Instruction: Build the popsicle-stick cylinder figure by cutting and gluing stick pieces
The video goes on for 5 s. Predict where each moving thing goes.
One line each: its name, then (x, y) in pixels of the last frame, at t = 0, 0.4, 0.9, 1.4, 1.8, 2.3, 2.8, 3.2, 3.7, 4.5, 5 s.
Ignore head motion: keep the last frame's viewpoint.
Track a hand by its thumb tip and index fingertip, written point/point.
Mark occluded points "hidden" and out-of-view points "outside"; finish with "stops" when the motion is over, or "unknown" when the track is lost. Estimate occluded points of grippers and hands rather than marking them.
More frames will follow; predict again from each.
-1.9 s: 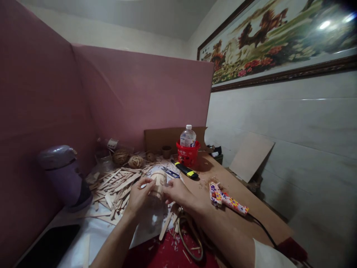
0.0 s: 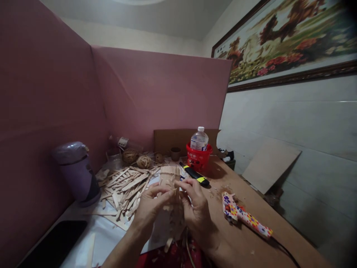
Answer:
popsicle-stick cylinder figure: (170, 185) (172, 189) (175, 188) (175, 190) (176, 191) (176, 195) stops
small cut wood piece: (176, 185) (180, 188) (187, 180) (183, 188) (179, 190) (180, 193) (182, 187) (176, 193) (178, 193) (177, 193) (182, 189)
left hand: (175, 192)/(172, 194) (177, 196)/(173, 192) (175, 193)/(169, 174) (178, 198)/(176, 180) (176, 200)/(175, 178) (178, 192)/(170, 180) (176, 192)/(172, 183) (176, 191)/(171, 182) (176, 194)/(172, 180) (178, 193)/(173, 182) (176, 191)/(174, 183)
right hand: (182, 193)/(174, 185) (183, 188)/(180, 191) (195, 177)/(192, 181) (184, 187)/(183, 190) (184, 190)/(181, 190) (183, 192)/(182, 194) (184, 187)/(181, 189) (179, 191)/(179, 195) (181, 191)/(181, 197) (181, 192)/(181, 196) (185, 186)/(182, 195)

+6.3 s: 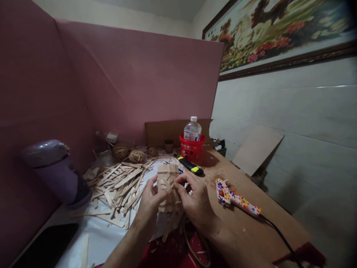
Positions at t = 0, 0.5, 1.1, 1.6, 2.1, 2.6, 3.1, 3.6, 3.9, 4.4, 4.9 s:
popsicle-stick cylinder figure: (168, 188) (169, 187) (166, 184) (156, 181) (162, 182) (169, 183) (178, 187) (182, 192) stops
floral hot glue gun: (235, 199) (235, 199) (235, 199) (235, 199) (235, 199) (234, 196) (255, 187) (229, 201) (227, 199) stops
small cut wood piece: (173, 185) (174, 183) (184, 173) hidden hidden hidden hidden hidden hidden hidden hidden
left hand: (172, 186)/(166, 174) (170, 186)/(167, 173) (168, 183)/(163, 174) (157, 178)/(155, 177) unknown
right hand: (178, 183)/(176, 186) (178, 183)/(176, 185) (185, 174)/(184, 175) (199, 185)/(195, 187) (213, 180)/(209, 182) (235, 202)/(227, 190) (251, 201)/(246, 199) (226, 221)/(204, 210) (222, 221)/(202, 206) stops

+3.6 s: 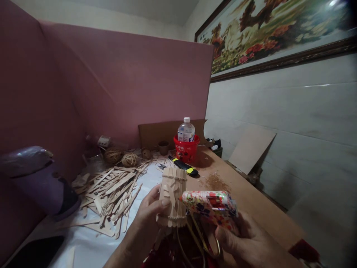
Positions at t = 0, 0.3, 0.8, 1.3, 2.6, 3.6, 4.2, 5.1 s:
right hand: (215, 226)/(195, 214) (213, 226)/(193, 210) (212, 226)/(191, 209) (211, 225)/(192, 210) (211, 223)/(196, 215) (207, 218)/(199, 219) (209, 220)/(198, 215) (207, 221)/(196, 217)

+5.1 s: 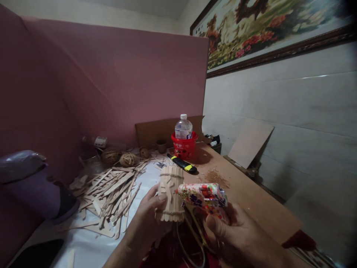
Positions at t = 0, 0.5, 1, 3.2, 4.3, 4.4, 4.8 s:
popsicle-stick cylinder figure: (171, 194) (171, 194) (171, 194) (157, 186) (170, 196) stops
floral hot glue gun: (207, 198) (206, 198) (207, 198) (225, 192) stops
small cut wood piece: hidden hidden hidden hidden (177, 192) (177, 190) (181, 199)
left hand: (170, 195)/(171, 183) (171, 195)/(173, 183) (170, 194)/(173, 184) (155, 186)/(159, 179) (169, 197)/(171, 184) stops
right hand: (204, 219)/(194, 215) (203, 219)/(198, 221) (204, 217)/(201, 220) (191, 188)/(191, 191) (176, 190)/(182, 195) (177, 187)/(181, 191) (183, 200)/(187, 201)

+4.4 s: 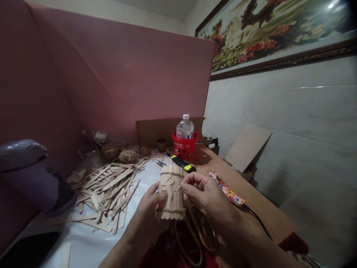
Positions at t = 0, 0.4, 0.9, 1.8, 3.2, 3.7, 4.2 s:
small cut wood piece: (179, 188) (183, 196) (183, 195) (180, 192) (177, 191) stops
right hand: (179, 184)/(183, 188) (185, 196)/(188, 199) (186, 197)/(185, 196) (182, 189)/(182, 191) (180, 189)/(179, 193) (193, 201)/(178, 192) (189, 207)/(176, 192)

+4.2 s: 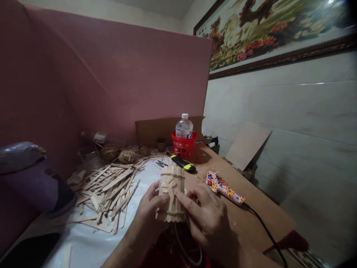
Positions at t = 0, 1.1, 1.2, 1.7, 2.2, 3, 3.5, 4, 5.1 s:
popsicle-stick cylinder figure: (172, 194) (171, 193) (171, 194) (172, 194) (165, 189) (152, 178) (139, 178) (150, 180) (148, 185)
small cut wood piece: (175, 191) (176, 191) (176, 191) (175, 191) (171, 186) (157, 175) hidden hidden hidden
popsicle stick: hidden hidden hidden hidden hidden (162, 224) (162, 224) (162, 224) (161, 210)
left hand: (171, 192)/(170, 180) (171, 192)/(171, 180) (170, 191)/(170, 180) (170, 193)/(167, 177) (167, 189)/(158, 175) (153, 182)/(148, 173) (142, 177)/(135, 173) (151, 180)/(139, 176) (136, 163)/(130, 158)
right hand: (188, 207)/(175, 192) (190, 201)/(178, 192) (191, 202)/(178, 191) (192, 204)/(178, 192) (187, 192)/(184, 202) (180, 164)/(181, 167) (180, 174)/(177, 175) (167, 209)/(166, 212) (169, 201)/(167, 206)

